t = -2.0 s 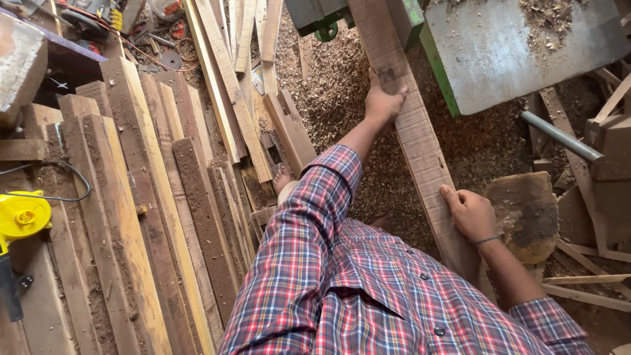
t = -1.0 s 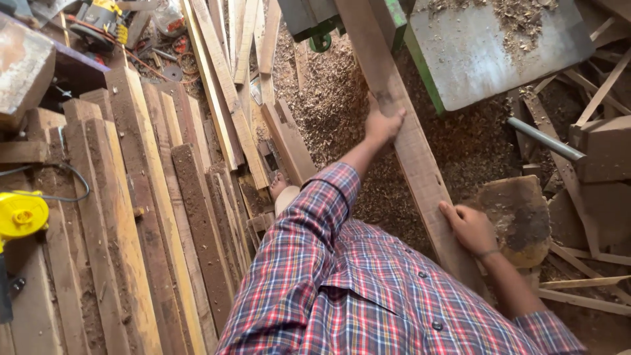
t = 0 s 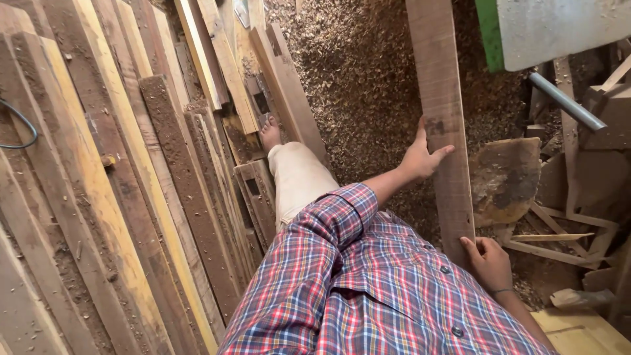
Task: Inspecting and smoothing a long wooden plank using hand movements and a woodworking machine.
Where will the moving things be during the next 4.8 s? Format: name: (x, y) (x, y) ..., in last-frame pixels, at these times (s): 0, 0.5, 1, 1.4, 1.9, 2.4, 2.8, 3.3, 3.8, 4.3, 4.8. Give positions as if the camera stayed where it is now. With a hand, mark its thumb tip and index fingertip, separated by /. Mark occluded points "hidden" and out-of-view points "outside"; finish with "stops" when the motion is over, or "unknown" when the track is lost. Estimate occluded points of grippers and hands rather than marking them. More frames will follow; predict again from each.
long wooden plank: (441, 104) (437, 100) (433, 98) (430, 96) (441, 80) (447, 79) (445, 75) (448, 67) (448, 73) (449, 68) (444, 58)
left hand: (452, 148)/(419, 114) (439, 140)/(417, 109) (430, 139)/(417, 127) (426, 138)/(405, 112) (457, 109)/(405, 73) (462, 97)/(408, 62) (458, 93)/(405, 59) (459, 82)/(420, 57) (456, 44)/(399, 16) (455, 38)/(407, 16) (451, 21)/outside
right hand: (464, 240)/(471, 245) (449, 231)/(458, 239) (442, 230)/(453, 240) (440, 233)/(447, 244) (479, 223)/(474, 232) (480, 208)/(477, 213) (480, 204)/(477, 210) (483, 196)/(478, 203) (477, 170)/(473, 184) (477, 161)/(472, 180) (476, 147)/(471, 163)

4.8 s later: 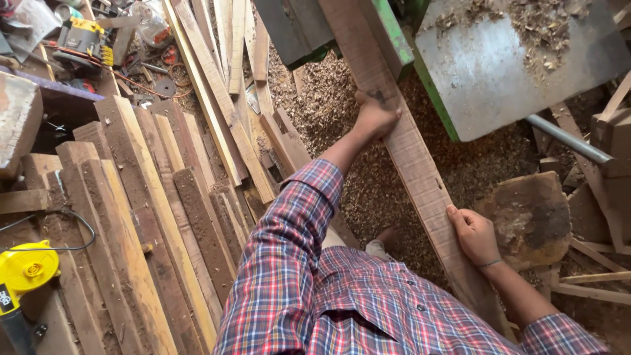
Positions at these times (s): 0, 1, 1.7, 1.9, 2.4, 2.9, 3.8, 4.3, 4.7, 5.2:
long wooden plank: (403, 136) (402, 134) (407, 145) (407, 162) (413, 175) (433, 186) (426, 173) (414, 187) (399, 186) (371, 198)
left hand: (401, 108)/(363, 96) (398, 104)/(369, 95) (433, 170)/(397, 158) (395, 170)/(419, 173) (389, 175)/(395, 172) (430, 167)/(383, 143) (444, 211)/(393, 176) (421, 227)/(419, 216) (415, 299)/(419, 275) (426, 351)/(430, 312)
right hand: (451, 207)/(454, 221) (450, 201)/(449, 215) (485, 279)/(490, 289) (492, 304)/(497, 304) (481, 291)/(473, 298) (488, 268)/(490, 276) (501, 307)/(484, 321) (503, 320)/(485, 329) (508, 350)/outside (494, 307)/(474, 315)

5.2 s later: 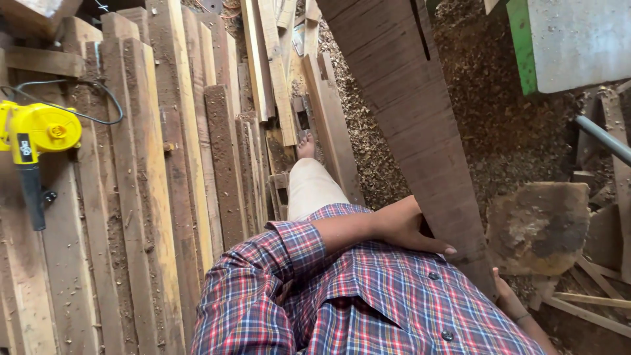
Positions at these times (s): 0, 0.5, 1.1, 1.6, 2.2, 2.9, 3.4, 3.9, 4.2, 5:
long wooden plank: (412, 123) (401, 129) (409, 132) (413, 116) (445, 105) (463, 108) (470, 103) (471, 96) (467, 88) (470, 88)
left hand: (446, 252)/(460, 220) (446, 265)/(459, 234) (450, 245)/(455, 224) (396, 117)/(432, 128) (440, 97)/(461, 112) (473, 122)/(432, 88) (475, 111)/(433, 78) (472, 105)/(430, 71) (473, 97)/(432, 66) (472, 55)/(439, 36)
right hand: (496, 270)/(471, 276) (494, 266)/(471, 273) (483, 285)/(481, 270) (477, 283)/(495, 289) (472, 293)/(469, 302) (492, 262)/(492, 282) (501, 250)/(499, 271) (499, 244)/(499, 268) (499, 237)/(497, 260) (503, 202)/(498, 222)

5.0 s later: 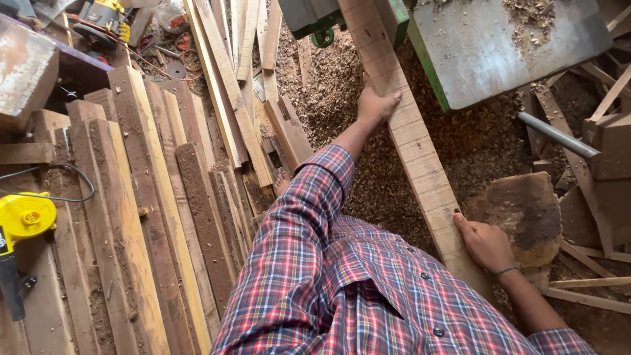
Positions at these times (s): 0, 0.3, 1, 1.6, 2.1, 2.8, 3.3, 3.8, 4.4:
long wooden plank: (406, 120) (405, 113) (400, 99) (399, 87) (399, 83) (403, 100) (413, 137) (406, 164) (388, 177)
left hand: (400, 94)/(372, 80) (399, 86)/(371, 70) (393, 70)/(375, 56) (392, 53)/(377, 43) (391, 43)/(371, 38) (392, 55)/(377, 41) (423, 150)/(411, 156) (394, 170)/(437, 195) (396, 195)/(430, 214)
right hand: (458, 215)/(461, 233) (456, 208)/(460, 231) (451, 193)/(457, 217) (448, 177)/(456, 202) (446, 168)/(455, 196) (449, 179)/(453, 199) (484, 291)/(493, 315) (480, 319)/(483, 326) (465, 323)/(484, 330)

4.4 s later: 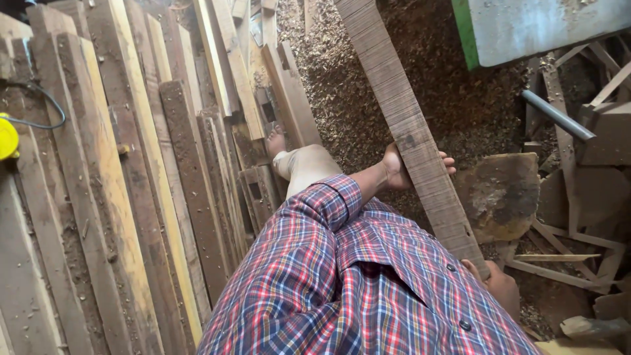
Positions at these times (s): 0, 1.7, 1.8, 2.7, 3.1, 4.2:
long wooden plank: (404, 116) (495, 77) (485, 60) (438, 85) (442, 89) (464, 116)
left hand: (411, 135)/(445, 154) (511, 115)/(490, 94) (501, 108)/(479, 91) (460, 107)/(467, 119) (459, 108)/(461, 114) (471, 100)/(428, 76)
right hand: (463, 263)/(477, 271) (531, 28)/outside unknown

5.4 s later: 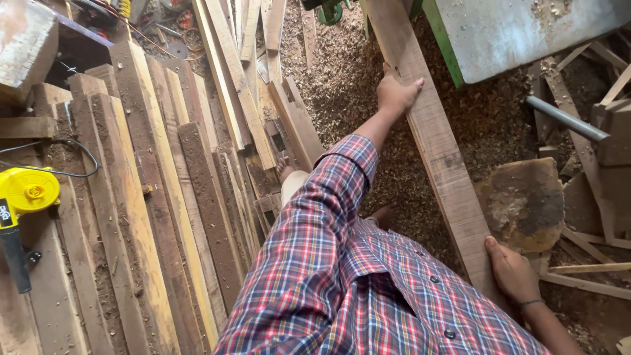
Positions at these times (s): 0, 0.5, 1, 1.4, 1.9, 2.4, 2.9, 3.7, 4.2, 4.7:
long wooden plank: (428, 118) (422, 111) (418, 102) (418, 98) (418, 93) (419, 88) (421, 96) (413, 124) (428, 124) (429, 116)
left hand: (422, 81)/(386, 66) (415, 67)/(387, 57) (409, 56)/(383, 45) (408, 45)/(379, 32) (404, 37)/(378, 27) (405, 31)/(375, 21) (410, 38)/(371, 21) (410, 143)/(429, 156) (434, 135)/(394, 108) (433, 127)/(392, 99)
right hand: (492, 240)/(489, 250) (480, 224)/(478, 235) (477, 212)/(476, 225) (475, 204)/(473, 218) (473, 194)/(473, 210) (471, 189)/(469, 206) (475, 197)/(473, 210) (482, 303)/(476, 299) (497, 281)/(495, 295) (493, 272)/(494, 291)

